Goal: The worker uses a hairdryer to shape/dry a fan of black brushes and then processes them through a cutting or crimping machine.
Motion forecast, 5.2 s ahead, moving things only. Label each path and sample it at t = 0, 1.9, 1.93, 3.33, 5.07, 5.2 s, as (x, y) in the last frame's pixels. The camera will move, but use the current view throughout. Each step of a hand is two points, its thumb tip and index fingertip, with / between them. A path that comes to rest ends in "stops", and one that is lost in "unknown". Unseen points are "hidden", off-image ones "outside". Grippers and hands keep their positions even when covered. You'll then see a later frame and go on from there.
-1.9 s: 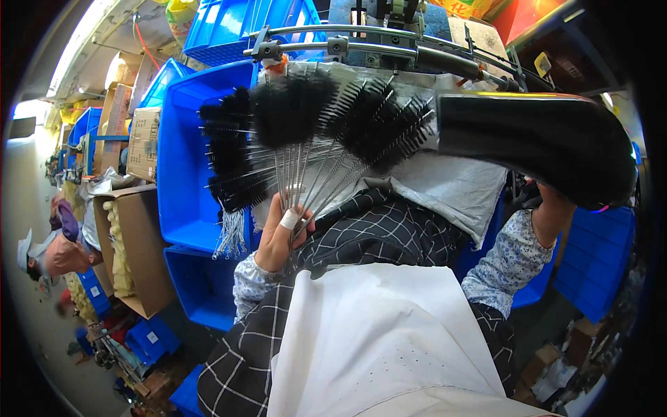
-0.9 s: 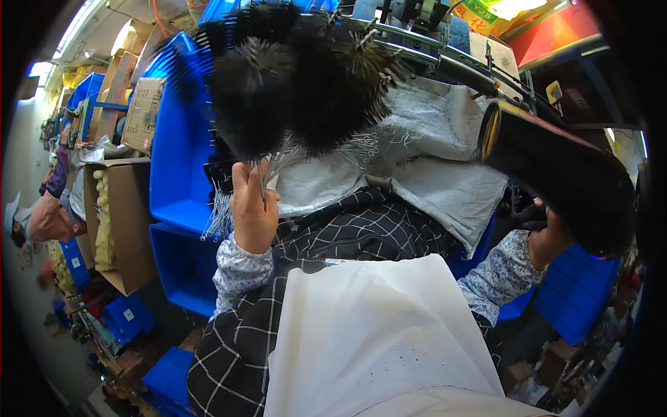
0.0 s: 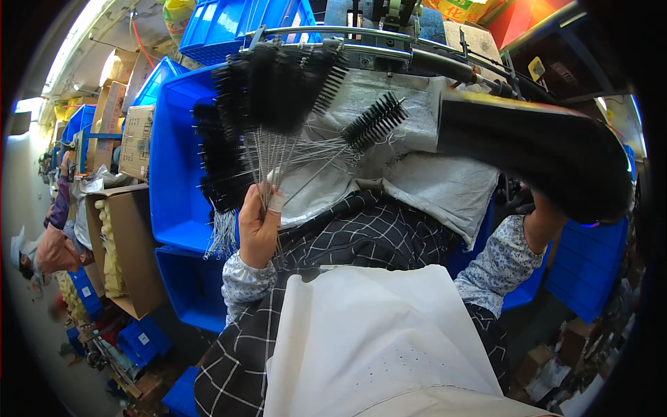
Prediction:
black hairdryer: (552, 151) (546, 159) (548, 152) (628, 164) hidden hidden
fan of black wire-handled brushes: (283, 117) (321, 117) (321, 115) (195, 106) (215, 143) (226, 142)
left hand: (279, 199)/(279, 190) (281, 201)/(285, 181) (275, 201)/(281, 180) (227, 192)/(196, 162) (289, 148)/(280, 134) (308, 149)/(297, 129)
right hand: (558, 174)/(588, 166) (542, 165)/(581, 154) (544, 167)/(581, 155) (590, 162)/(591, 155) (426, 158)/(437, 122) (339, 188)/(328, 141)

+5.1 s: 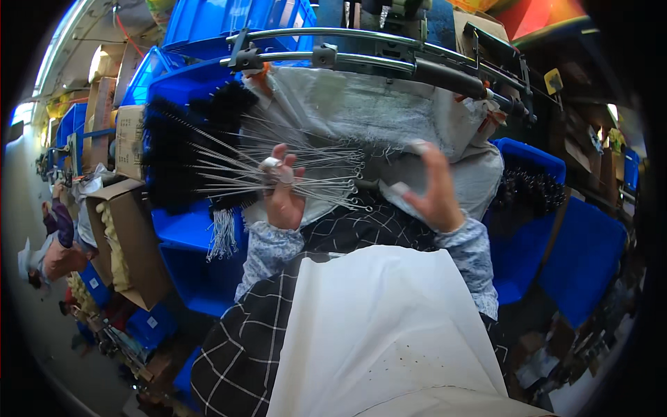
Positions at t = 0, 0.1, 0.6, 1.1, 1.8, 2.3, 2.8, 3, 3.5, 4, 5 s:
fan of black wire-handled brushes: (208, 162) (218, 160) (249, 157) (257, 156) stops
black wire-handled brush: hidden hidden hidden (285, 91) (443, 72) (450, 26) (443, 18) (443, 18) (425, 13) (401, 8) (485, 33)
black wire-handled brush: hidden hidden hidden hidden (233, 137) (187, 140) (196, 153) (204, 157) (214, 153) (202, 159) (220, 125)
machine's sliding carriage with dark grip: (448, 78) (448, 78) (448, 78) (448, 78) (448, 78) (448, 78) (448, 78) (448, 78) (427, 73) (402, 68) (449, 78)
left hand: (282, 172)/(272, 156) (300, 176)/(289, 150) (286, 185)/(285, 168) (248, 225)/(251, 211) (214, 130)/(213, 128) (152, 133)/(158, 128) (142, 154)/(149, 139) (159, 150)/(167, 136) (164, 143)/(174, 131) (155, 152)/(162, 142) (171, 121)/(179, 113)
right hand: (421, 180)/(436, 145) (333, 208)/(321, 165) (330, 184)/(316, 168) (293, 133)/(298, 114) (446, 79)/(450, 63) (462, 38)/(461, 26) (463, 31)/(450, 17) (463, 38)/(465, 21) (456, 42)/(463, 28) (435, 35)/(442, 21) (487, 33)/(490, 31)

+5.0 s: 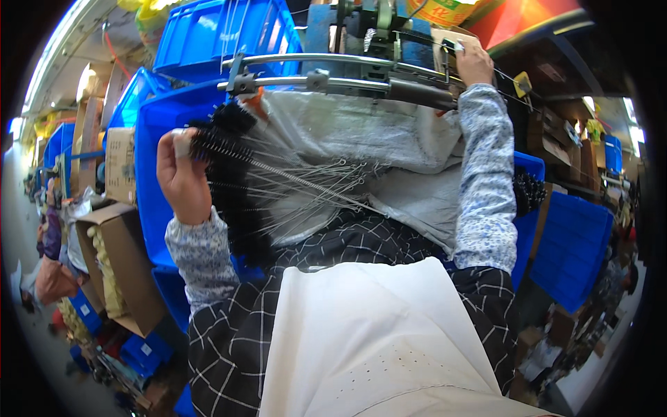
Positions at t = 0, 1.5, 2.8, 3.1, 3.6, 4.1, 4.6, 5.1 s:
black wire-handled brush: (221, 147) (409, 45) (389, 37) (373, 33) (364, 31) (356, 31) (402, 36) (451, 66)
black wire-handled brush: hidden (198, 145) (172, 177) (172, 179) (187, 171) (200, 163) (195, 166) (232, 132)
machine's sliding carriage with dark grip: (421, 94) (412, 94) (391, 91) (378, 88) (361, 87) (351, 87) (400, 92) (421, 95)
left hand: (175, 142)/(182, 135) (170, 134)/(174, 132) (129, 178)/(132, 160) (130, 177)/(134, 163) (144, 165)/(148, 152) (155, 155)/(161, 143) (152, 161)/(157, 149) (184, 128)/(191, 121)
right hand: (454, 47)/(457, 44) (422, 54)/(420, 46) (416, 57)/(423, 42) (404, 54)/(410, 40) (395, 48)/(396, 40) (389, 48)/(388, 42) (428, 59)/(431, 47) (478, 84)/(474, 78)

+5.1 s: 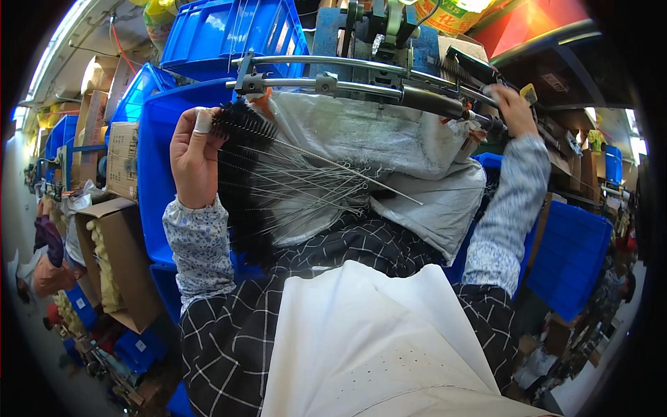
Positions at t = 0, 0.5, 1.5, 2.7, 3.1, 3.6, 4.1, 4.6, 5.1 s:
black wire-handled brush: (244, 128) (363, 119) (416, 43) (382, 36) (390, 38) (428, 45) hidden hidden hidden
black wire-handled brush: hidden hidden (145, 180) (175, 181) (186, 174) (216, 136) (339, 144) (419, 51) (418, 49)
black wire-handled brush: hidden hidden hidden hidden hidden hidden hidden (240, 166) (204, 155)
machine's sliding carriage with dark grip: (432, 102) (432, 102) (432, 102) (377, 92) (385, 93) (432, 101) (422, 101) stops
left hand: (195, 121)/(202, 114) (265, 141)/(263, 132) (109, 185)/(110, 173) (133, 182)/(136, 168) (141, 172)/(147, 159) (173, 135)/(178, 126) (302, 131)/(303, 126) (219, 156)/(216, 154) (172, 148)/(177, 143)
right hand: (486, 94)/(482, 88) (385, 124)/(379, 115) (436, 57)/(427, 45) (410, 57)/(414, 45) (419, 61)/(422, 47) (467, 59)/(465, 57) (375, 161)/(368, 155) (432, 62)/(430, 52) (430, 61)/(427, 51)

